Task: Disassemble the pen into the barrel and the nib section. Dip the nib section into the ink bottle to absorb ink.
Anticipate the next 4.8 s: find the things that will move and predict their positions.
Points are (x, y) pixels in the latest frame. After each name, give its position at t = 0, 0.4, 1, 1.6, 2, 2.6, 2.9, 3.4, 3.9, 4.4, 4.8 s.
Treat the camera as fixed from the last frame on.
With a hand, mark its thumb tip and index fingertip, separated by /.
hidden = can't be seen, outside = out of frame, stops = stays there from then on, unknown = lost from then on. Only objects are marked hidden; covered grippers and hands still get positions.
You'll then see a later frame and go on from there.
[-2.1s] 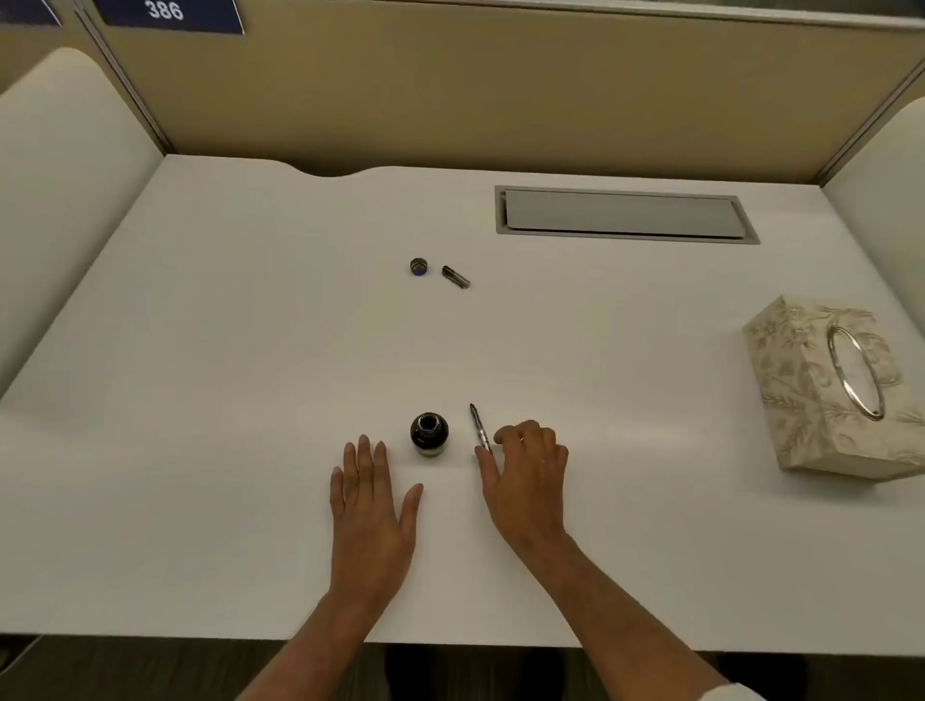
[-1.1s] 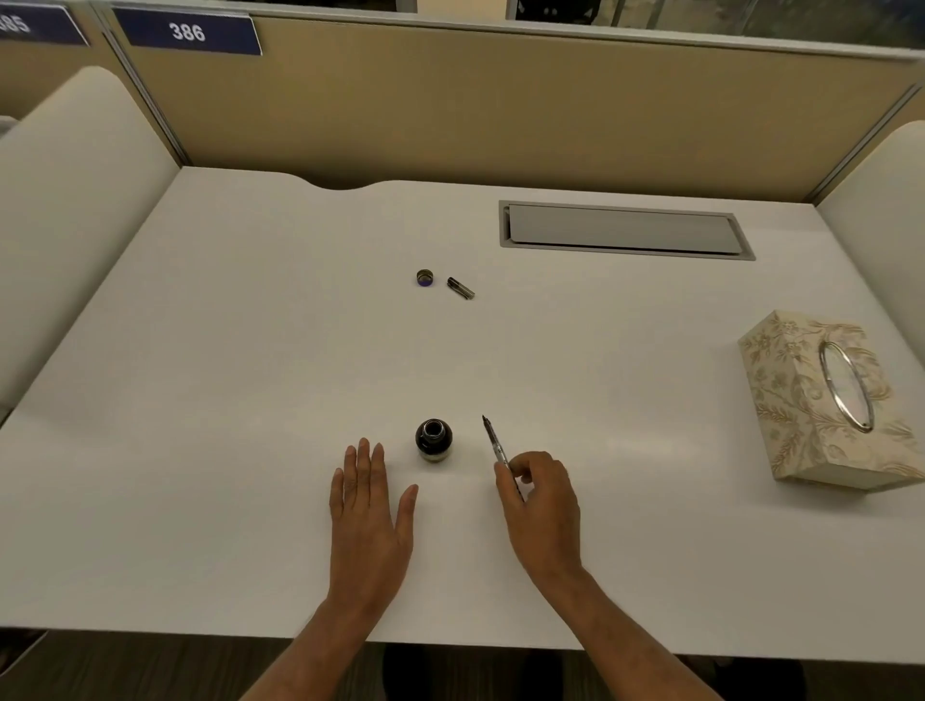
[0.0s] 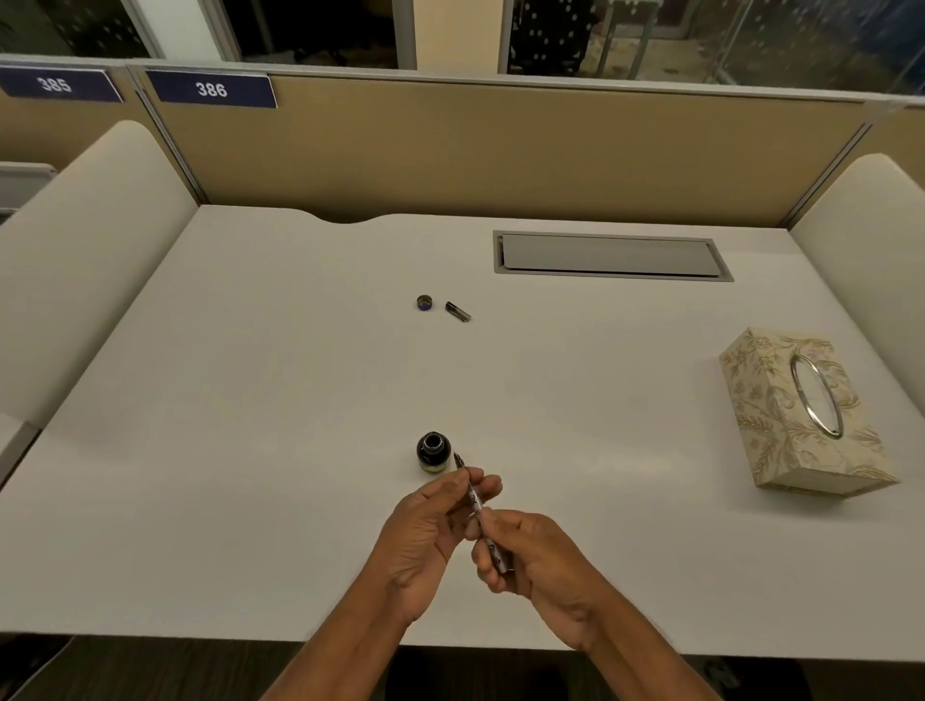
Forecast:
pen nib section with red-tipped converter: (470, 486) (482, 487) (487, 479) (494, 475) (497, 474) (498, 472) (494, 465) (459, 456) (476, 487) (475, 490) (471, 496)
silver patterned pen barrel: (494, 549) (515, 541) (525, 532) (525, 509) (537, 521) (532, 516) (543, 518) (546, 471) (519, 457) (517, 458) (507, 451)
left hand: (468, 480)/(483, 478) (475, 483)/(490, 478) (481, 473)/(496, 470) (486, 467)/(500, 461) (488, 465)/(501, 458) (488, 461)/(501, 456) (478, 451)/(490, 444) (445, 440)/(457, 433) (462, 463)/(473, 458) (463, 466)/(475, 462) (459, 473)/(470, 468)
right hand: (482, 507)/(463, 538) (507, 507)/(489, 532) (508, 510)/(502, 513) (520, 509)/(522, 497) (523, 497)/(518, 500) (526, 501)/(522, 505) (535, 509)/(532, 502) (543, 474)/(546, 474) (519, 466)/(522, 469) (513, 465)/(526, 453) (511, 465)/(524, 453)

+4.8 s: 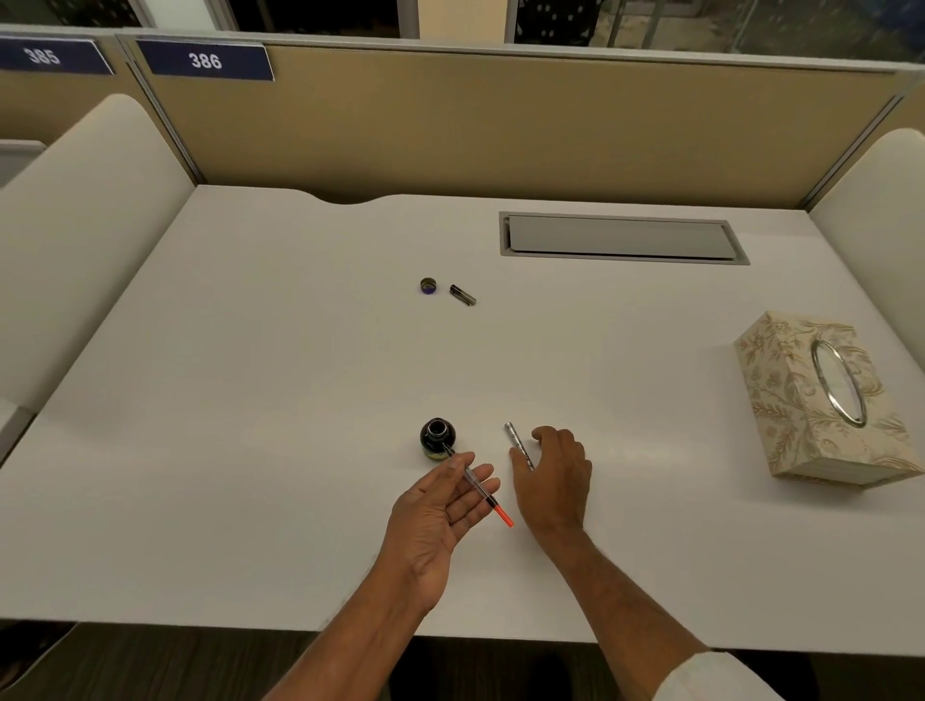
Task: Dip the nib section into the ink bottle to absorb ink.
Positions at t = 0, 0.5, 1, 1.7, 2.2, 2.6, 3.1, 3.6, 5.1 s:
pen nib section with red-tipped converter: (477, 484) (473, 481) (471, 463) (465, 440) (462, 434) (459, 430) (453, 427) stops
left hand: (465, 460)/(476, 455) (459, 459)/(471, 453) (455, 447)/(470, 440) (455, 432)/(469, 424) (456, 432)/(473, 428) (455, 430)/(472, 426) (452, 430)/(467, 422) stops
right hand: (517, 453)/(531, 440) (520, 441)/(535, 435) (505, 489)/(501, 509) (491, 454)/(488, 461) (483, 445)/(478, 445) (480, 440)/(476, 433) (473, 438)/(469, 426) (476, 437)/(472, 430) (469, 428)/(469, 427)

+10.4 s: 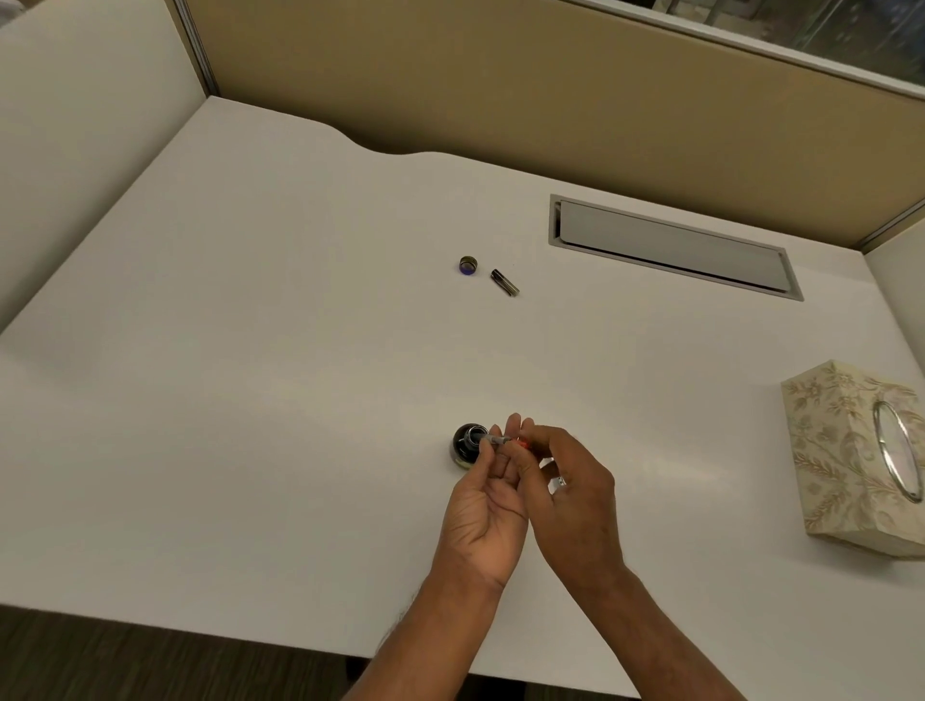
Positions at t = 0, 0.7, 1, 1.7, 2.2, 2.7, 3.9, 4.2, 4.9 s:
right hand: (517, 451)/(515, 439) (521, 450)/(517, 446) (516, 448)/(518, 435) (519, 450)/(521, 457) (517, 447)/(519, 456) (514, 445)/(521, 457) (514, 443)/(516, 449) (521, 451)/(510, 442) (519, 446)/(516, 451)

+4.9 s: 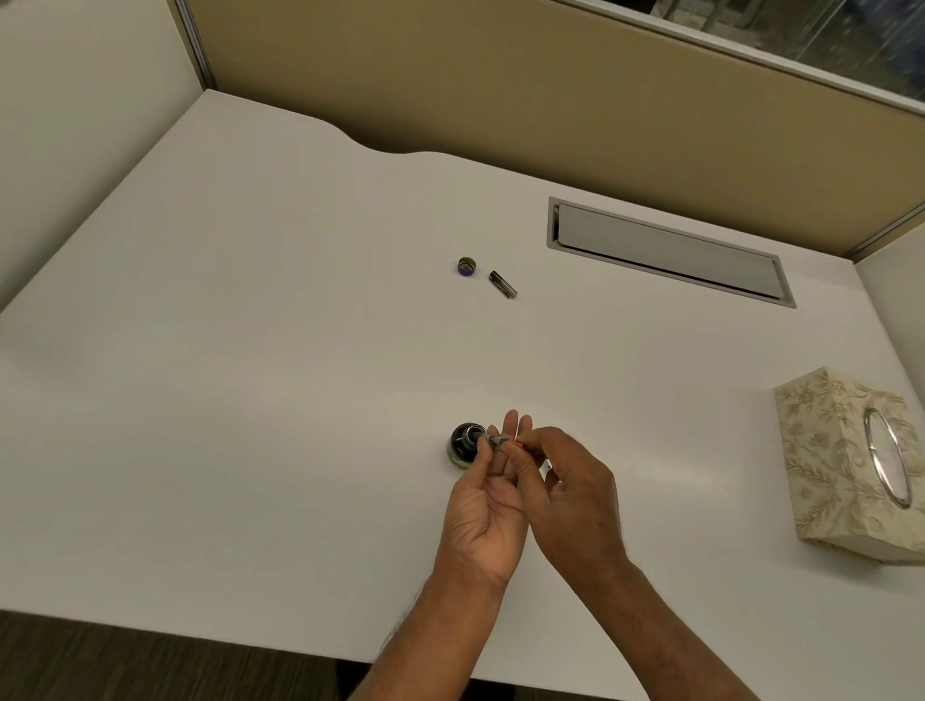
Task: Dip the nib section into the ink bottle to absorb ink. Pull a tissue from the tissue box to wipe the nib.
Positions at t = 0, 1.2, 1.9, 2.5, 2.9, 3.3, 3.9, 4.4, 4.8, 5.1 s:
pen nib section with red-tipped converter: (497, 439) (514, 456) (523, 455) (532, 455) (572, 464) (722, 518) (920, 508) (902, 476) (891, 473) (887, 471)
left hand: (495, 438)/(513, 422) (510, 453)/(533, 438) (522, 466)/(546, 466) (538, 471)/(562, 475) (572, 477)/(601, 486) (718, 501)/(736, 508) outside (915, 458)/(919, 474) (900, 454)/(907, 472) (897, 449)/(905, 468)
right hand: (517, 449)/(514, 454) (526, 467)/(524, 456) (543, 486)/(544, 477) (543, 502)/(545, 493) (581, 510)/(586, 506) (751, 541)/(750, 548) outside (912, 476)/(904, 451) (908, 456)/(892, 442) (915, 453)/(886, 444)

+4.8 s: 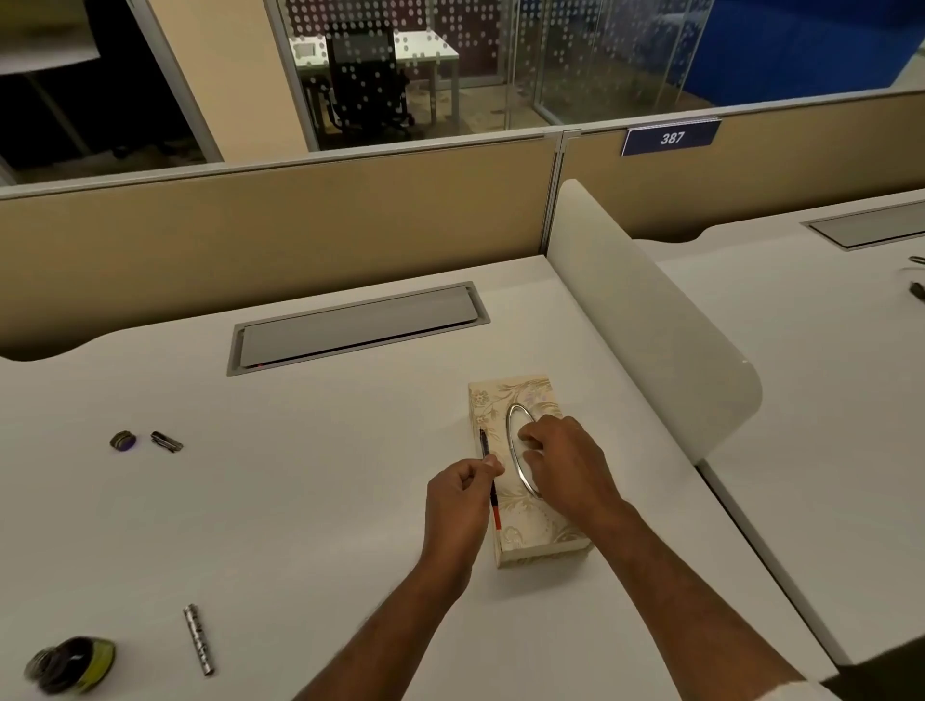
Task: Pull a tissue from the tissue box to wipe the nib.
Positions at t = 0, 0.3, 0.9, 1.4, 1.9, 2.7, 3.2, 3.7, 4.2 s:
pen nib section with red-tipped converter: (491, 480) (491, 478) (490, 461) (492, 443) (493, 442) (493, 441) (496, 442) (502, 438) (506, 439)
left hand: (491, 458)/(507, 471) (492, 453)/(507, 466) (492, 449)/(508, 458) (496, 447)/(510, 457) (495, 446)/(509, 457) (498, 445)/(511, 458) (502, 447)/(508, 458) (503, 442)/(509, 452) (504, 443)/(506, 450)
right hand: (532, 445)/(523, 435) (534, 439)/(521, 438) (530, 443)/(525, 425) (531, 453)/(537, 461) (524, 447)/(527, 452) (528, 455)/(538, 462) (529, 447)/(535, 452) stops

